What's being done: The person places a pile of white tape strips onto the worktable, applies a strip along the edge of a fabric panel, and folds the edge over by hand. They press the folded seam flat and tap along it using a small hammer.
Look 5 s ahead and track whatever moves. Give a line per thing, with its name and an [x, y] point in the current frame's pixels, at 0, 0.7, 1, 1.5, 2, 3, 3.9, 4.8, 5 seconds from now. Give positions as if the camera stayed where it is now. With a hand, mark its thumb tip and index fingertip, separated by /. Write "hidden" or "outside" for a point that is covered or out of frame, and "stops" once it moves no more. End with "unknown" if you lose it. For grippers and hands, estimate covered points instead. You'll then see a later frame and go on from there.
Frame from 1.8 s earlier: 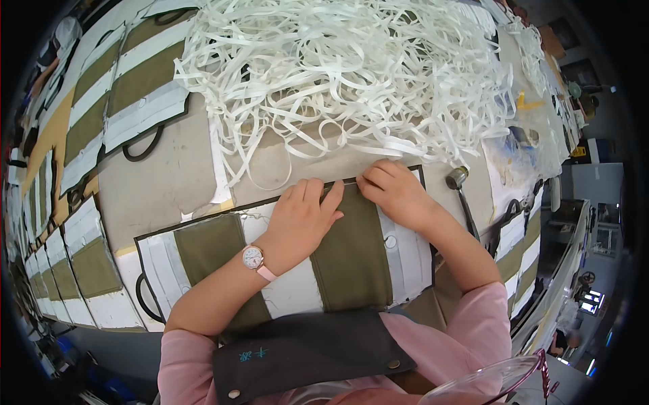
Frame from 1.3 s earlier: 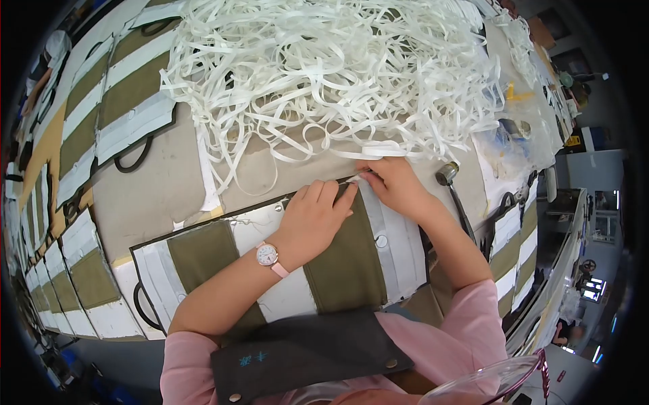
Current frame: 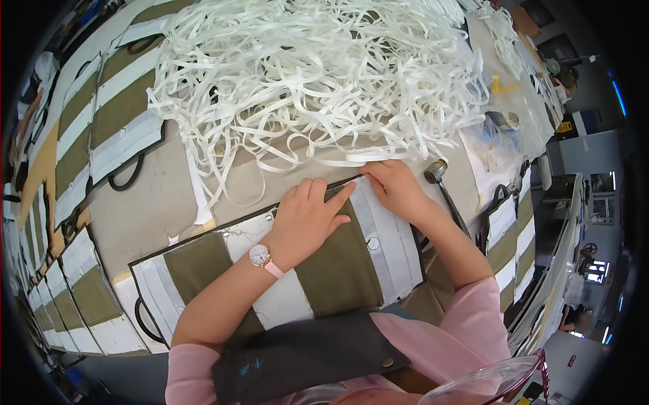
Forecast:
olive and white striped fabric bag panel: [276, 265] [278, 262] [280, 261] [280, 262] [277, 260] [272, 279] [268, 286] [258, 295] [259, 293]
small hammer: [447, 198] [447, 198] [447, 198] [447, 198] [447, 198] [399, 198] [378, 186] [281, 209] [219, 224]
left hand: [344, 219]/[353, 187] [349, 203]/[356, 176] [349, 202]/[358, 179] [344, 202]/[359, 179] [345, 201]/[359, 181] [322, 243]/[335, 223] [253, 269]/[257, 245] [198, 304]/[186, 274] [201, 310]/[187, 281]
right hand: [371, 177]/[364, 172] [379, 180]/[369, 168] [381, 183]/[374, 177] [385, 192]/[372, 179] [381, 199]/[370, 178] [389, 185]/[403, 190] [358, 181]/[384, 191] [255, 212]/[287, 216] [199, 227]/[232, 225]

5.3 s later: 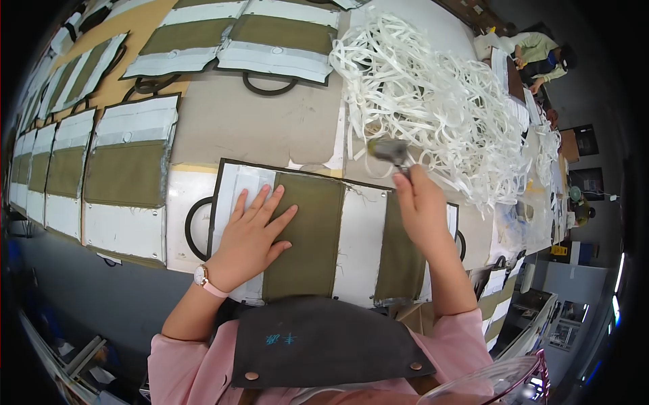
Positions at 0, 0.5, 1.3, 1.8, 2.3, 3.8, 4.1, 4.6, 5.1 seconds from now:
olive and white striped fabric bag panel: [360, 246] [353, 246] outside [320, 248] [330, 254] [325, 245] [331, 242] [353, 299] [333, 236]
small hammer: [408, 177] [293, 171] hidden hidden [482, 252] stops
left hand: [285, 245]/[295, 208] [209, 227]/[207, 199] unknown
right hand: [388, 177]/[399, 186] [278, 171]/[301, 174] [448, 210]/[449, 214] [465, 220]/[441, 208] [474, 243]/[460, 227] [426, 223]/[443, 209] [449, 247]/[454, 232] [508, 267]/[514, 257] [461, 255]/[457, 243]

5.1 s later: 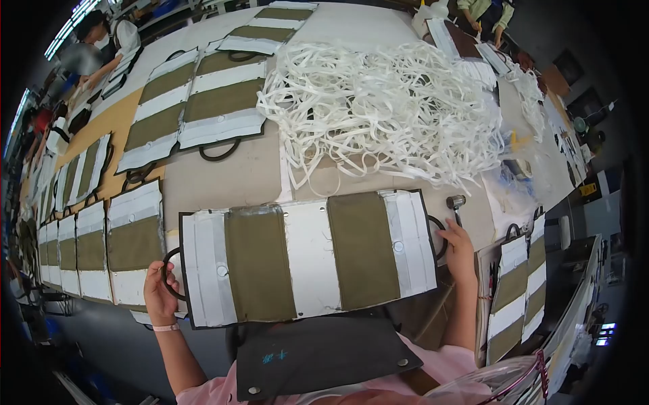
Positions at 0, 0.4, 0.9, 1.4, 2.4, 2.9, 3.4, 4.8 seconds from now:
single white tape strip: hidden hidden hidden [364, 171] [385, 211] [472, 226] [540, 322] [462, 252]
left hand: [159, 272]/[160, 261] [213, 215]/[217, 199] [318, 141]/[327, 124] [326, 150]/[337, 124] [327, 147]/[337, 128] [361, 135]/[350, 123] [366, 127]/[357, 107] [296, 109]/[272, 89]
right hand: [452, 242]/[442, 231] [332, 216]/[327, 204] [313, 203]/[309, 196] [347, 189]/[349, 181] [370, 264]/[368, 258] [517, 293]/[513, 297] [574, 322]/[575, 315] [464, 162]/[466, 156]

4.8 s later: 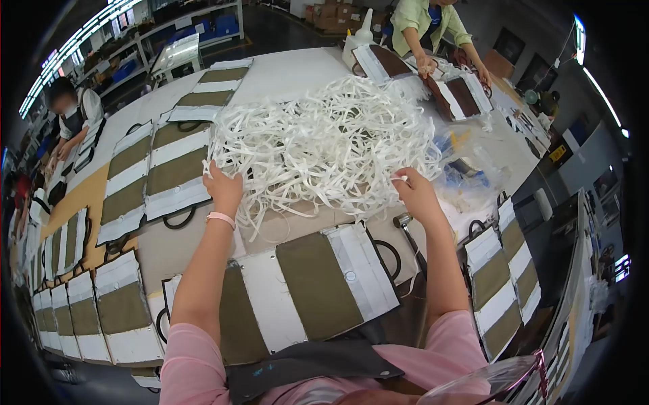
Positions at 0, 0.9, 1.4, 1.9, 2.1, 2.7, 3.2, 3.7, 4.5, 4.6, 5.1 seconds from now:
single white tape strip: [414, 265] [263, 292] [262, 304] [219, 299] [228, 283] [233, 285] [215, 271] [221, 276] [226, 273] [227, 272] [227, 264]
tangled pile of white tape strips: [322, 150] [300, 159] stops
left hand: [236, 172]/[213, 158] [200, 301]/[201, 306] [199, 314]/[197, 315] [184, 301]/[182, 298] [176, 285]/[173, 274] [184, 288]/[182, 283] [192, 308]/[187, 289] [191, 307]/[186, 288] [192, 306]/[182, 285] stops
right hand: [393, 182]/[396, 175] [345, 266]/[353, 266] [344, 259]/[348, 249] [193, 307]/[194, 307] [202, 288]/[204, 288] [203, 297]/[203, 297] [188, 282]/[189, 281] [188, 279]/[193, 278] [190, 279]/[194, 277] [190, 279]/[194, 278] [219, 280]/[201, 275]

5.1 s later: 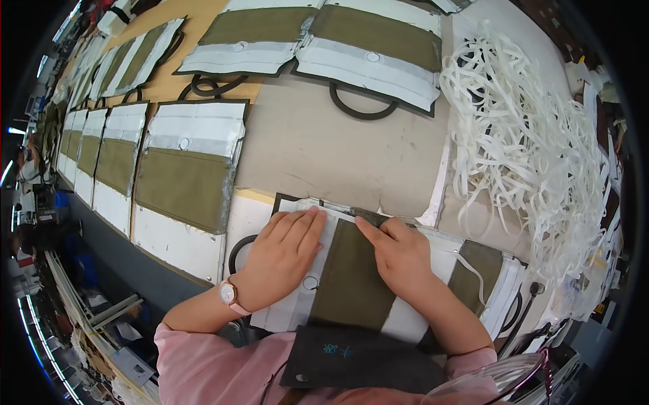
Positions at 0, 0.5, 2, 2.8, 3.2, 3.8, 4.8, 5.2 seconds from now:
single white tape strip: [416, 237] [421, 233] [421, 236] [421, 236] [424, 239] [443, 238] [453, 244] [449, 245]
left hand: [311, 248]/[322, 213] [321, 247]/[335, 216] [336, 253]/[356, 219] [341, 253]/[363, 219] [386, 289]/[416, 237] [383, 278]/[413, 236] [434, 272]/[459, 248] [438, 269]/[468, 255]
right hand: [380, 241]/[360, 220] [380, 237]/[362, 216] [434, 249]/[426, 239] [431, 249]/[426, 239] [428, 250]/[431, 235] [473, 244]/[480, 252] [496, 264]/[498, 271] [495, 256]/[495, 264]

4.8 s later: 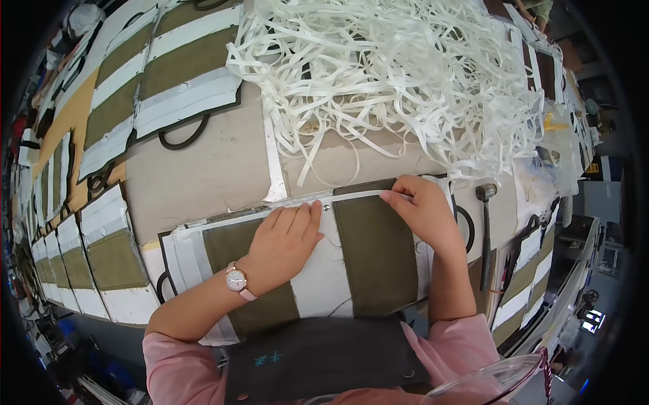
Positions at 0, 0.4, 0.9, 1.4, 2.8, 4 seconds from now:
left hand: [314, 238]/[320, 204] [315, 233]/[336, 206] [323, 236]/[344, 202] [335, 227]/[350, 199] [365, 208]/[392, 186] [403, 213]/[421, 183]
right hand: [384, 196]/[397, 202] [384, 188]/[394, 196] [382, 187]/[393, 195] [382, 187]/[393, 194] [415, 182]/[423, 183] [433, 205]/[430, 186]

